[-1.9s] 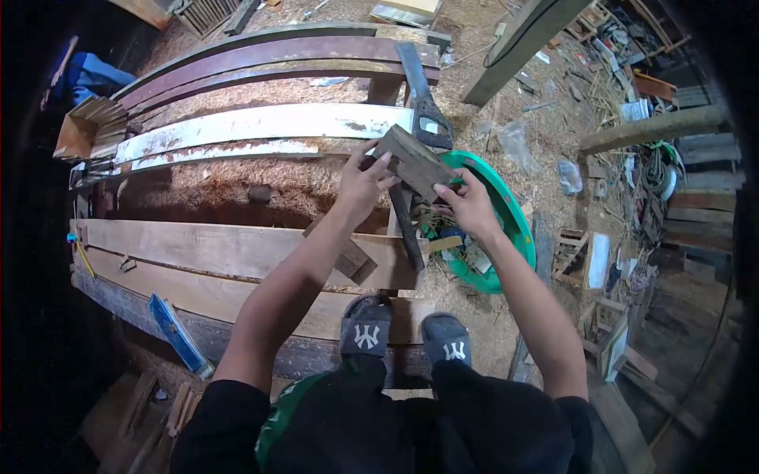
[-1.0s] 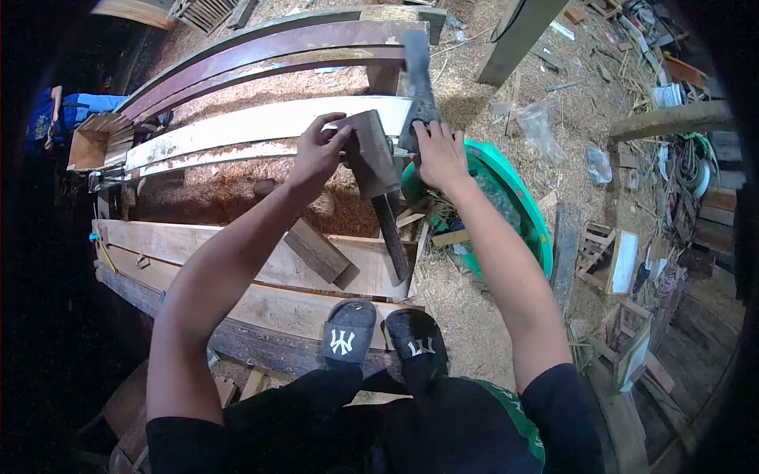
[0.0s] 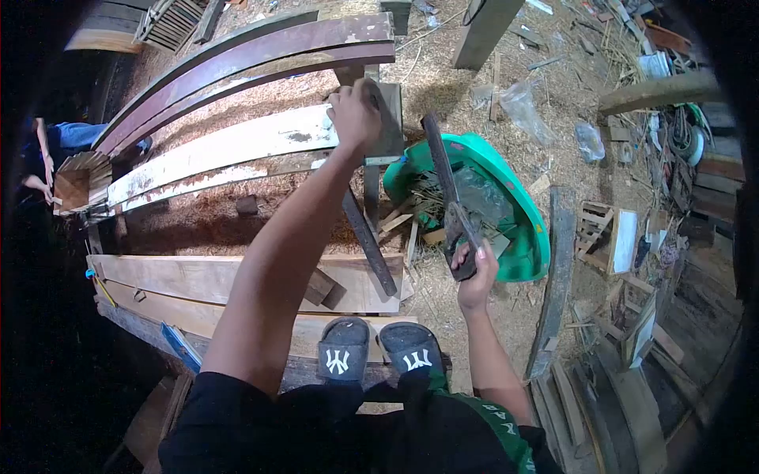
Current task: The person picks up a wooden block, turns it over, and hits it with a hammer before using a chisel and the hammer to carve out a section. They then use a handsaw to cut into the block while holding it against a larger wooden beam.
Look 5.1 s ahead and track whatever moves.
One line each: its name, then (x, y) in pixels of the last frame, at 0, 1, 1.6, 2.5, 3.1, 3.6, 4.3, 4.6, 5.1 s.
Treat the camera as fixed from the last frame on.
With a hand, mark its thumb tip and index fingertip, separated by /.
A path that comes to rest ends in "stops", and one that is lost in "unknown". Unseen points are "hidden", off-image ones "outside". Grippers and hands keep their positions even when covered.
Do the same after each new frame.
dark wooden block: (384, 123) (390, 142) stops
handsaw with dark handle: (451, 199) (433, 174) (425, 162) (417, 141) (451, 168) (429, 199) (426, 191) stops
left hand: (370, 106)/(371, 86) (372, 87)/(374, 94) (373, 89)/(373, 92) (378, 98)/(374, 95) (374, 88)/(373, 97) stops
right hand: (482, 248)/(467, 251) (449, 233)/(436, 247) (451, 221)/(443, 242) (442, 195)/(438, 215) (463, 227)/(454, 240) (450, 259)/(436, 274) (452, 249)/(434, 261) stops

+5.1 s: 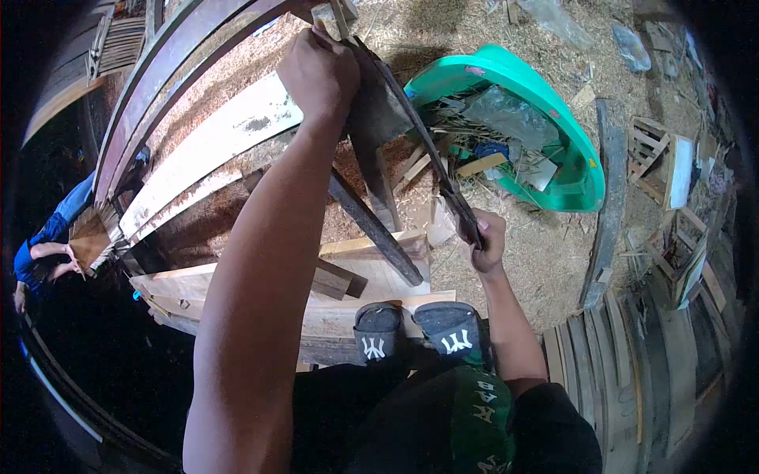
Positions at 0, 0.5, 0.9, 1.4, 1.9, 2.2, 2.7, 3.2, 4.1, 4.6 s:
dark wooden block: (376, 100) (376, 90) (372, 94) (373, 92) (372, 93) (374, 94) (374, 91) (372, 91) (377, 77) (378, 76)
handsaw with dark handle: (433, 156) (450, 163) (448, 174) (457, 171) (447, 172) (448, 167) (453, 168) (454, 172) (439, 162) (419, 126)
left hand: (320, 29)/(326, 45) (313, 20)/(317, 42) (326, 22)/(325, 47) (321, 23)/(323, 45) (320, 22)/(325, 42) (322, 23)/(325, 46) (319, 22)/(321, 45) (321, 17)/(325, 41) (329, 20)/(332, 31) (345, 31)/(337, 28)
right hand: (482, 222)/(463, 234) (493, 222)/(475, 236) (499, 231)/(486, 247) (503, 236)/(484, 251) (495, 233)/(476, 248) (497, 228)/(483, 244) (502, 225)/(486, 241) (497, 234)/(491, 253) (481, 221)/(463, 248) (453, 198)/(450, 229)

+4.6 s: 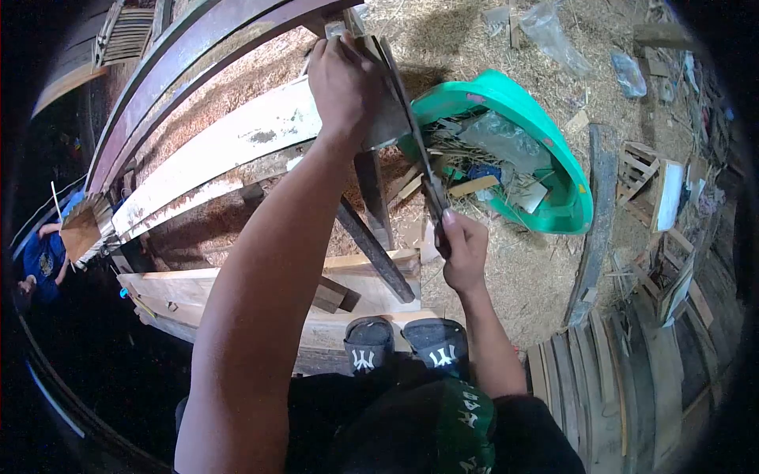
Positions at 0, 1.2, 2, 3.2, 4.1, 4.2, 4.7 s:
left hand: (359, 52)/(350, 49) (351, 39)/(353, 48) (348, 33)/(353, 46) (344, 30)/(345, 46) (349, 28)/(350, 41) stops
right hand: (449, 222)/(444, 251) (454, 244)/(448, 265) (455, 252)/(448, 274) (452, 196)/(446, 227) (445, 210)/(441, 242) (449, 226)/(445, 257) (446, 215)/(444, 244)

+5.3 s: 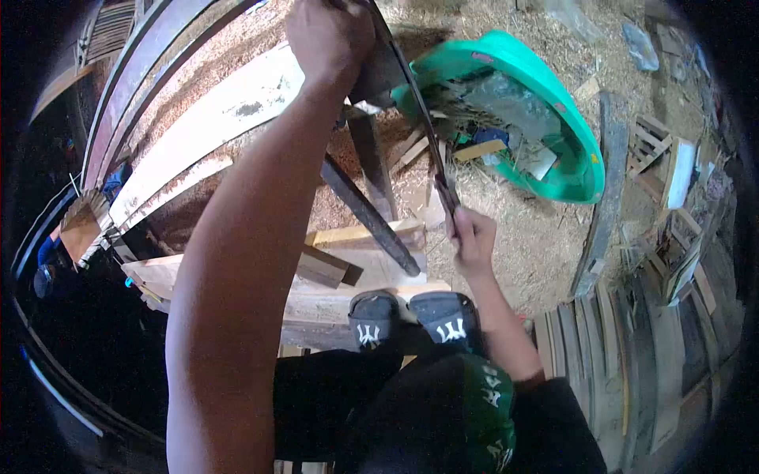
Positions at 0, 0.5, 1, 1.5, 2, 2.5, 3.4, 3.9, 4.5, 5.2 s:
dark wooden block: (378, 62) (374, 54) (375, 57) (374, 54) (375, 53) (375, 54) (373, 57) (374, 53) (364, 47) (360, 49)
handsaw with dark handle: (429, 133) (422, 94) (429, 131) (422, 104) (423, 126) (418, 108) (431, 143) (414, 91) (409, 117) (415, 116)
right hand: (456, 203)/(452, 231) (450, 160)/(446, 192) (456, 204)/(451, 231) (448, 162)/(444, 192) (452, 201)/(448, 225) (445, 168)/(441, 198) (455, 210)/(450, 230) (441, 146)/(434, 175) (452, 195)/(450, 211) (453, 182)/(450, 194)

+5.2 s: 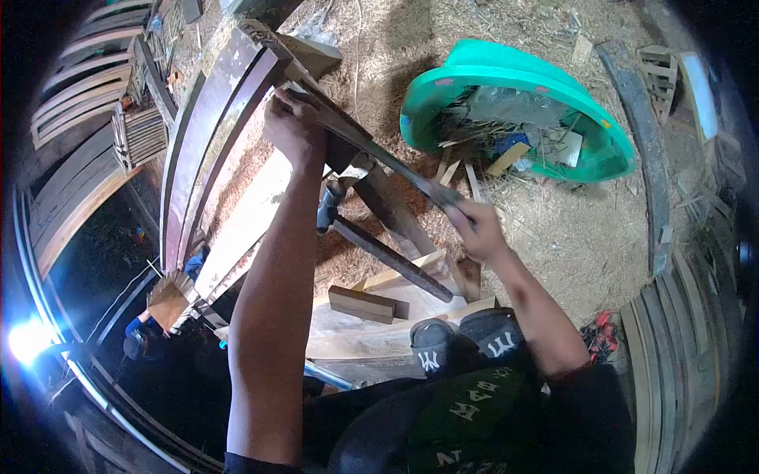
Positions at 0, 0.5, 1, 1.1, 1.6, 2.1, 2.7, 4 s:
handsaw with dark handle: (397, 166) (387, 162) (422, 133) (448, 116) (396, 150) (375, 143) (385, 141) (429, 146)
left hand: (282, 89)/(296, 99) (281, 87)/(298, 98) (277, 90)/(291, 101) (276, 91)/(290, 100) (276, 91)/(292, 100) (278, 91)/(296, 104) (272, 91)/(291, 97) (360, 142)/(293, 91)
right hand: (447, 211)/(454, 221) (438, 205)/(449, 217) (453, 188)/(466, 200) (466, 181)/(477, 191) (442, 209)/(447, 223) (428, 189)/(441, 204) (440, 181)/(452, 197) (471, 179)/(465, 224)

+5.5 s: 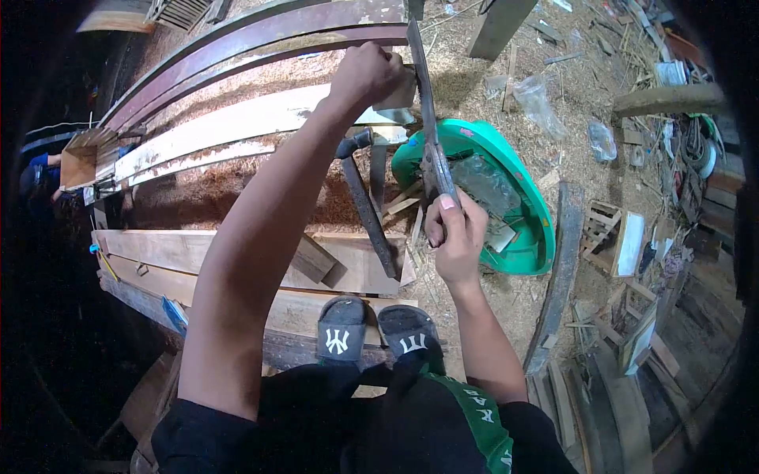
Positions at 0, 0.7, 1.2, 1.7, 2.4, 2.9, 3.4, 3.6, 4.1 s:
dark wooden block: (398, 88) (397, 89) (399, 89) (388, 96) (389, 103) stops
handsaw with dark handle: (429, 133) (428, 140) (428, 145) (477, 151) (425, 148) (420, 135) (414, 135) stops
left hand: (396, 60)/(384, 64) (385, 49)/(377, 70) (386, 43)/(381, 61) (383, 53)/(373, 64) (379, 62)/(375, 67) stops

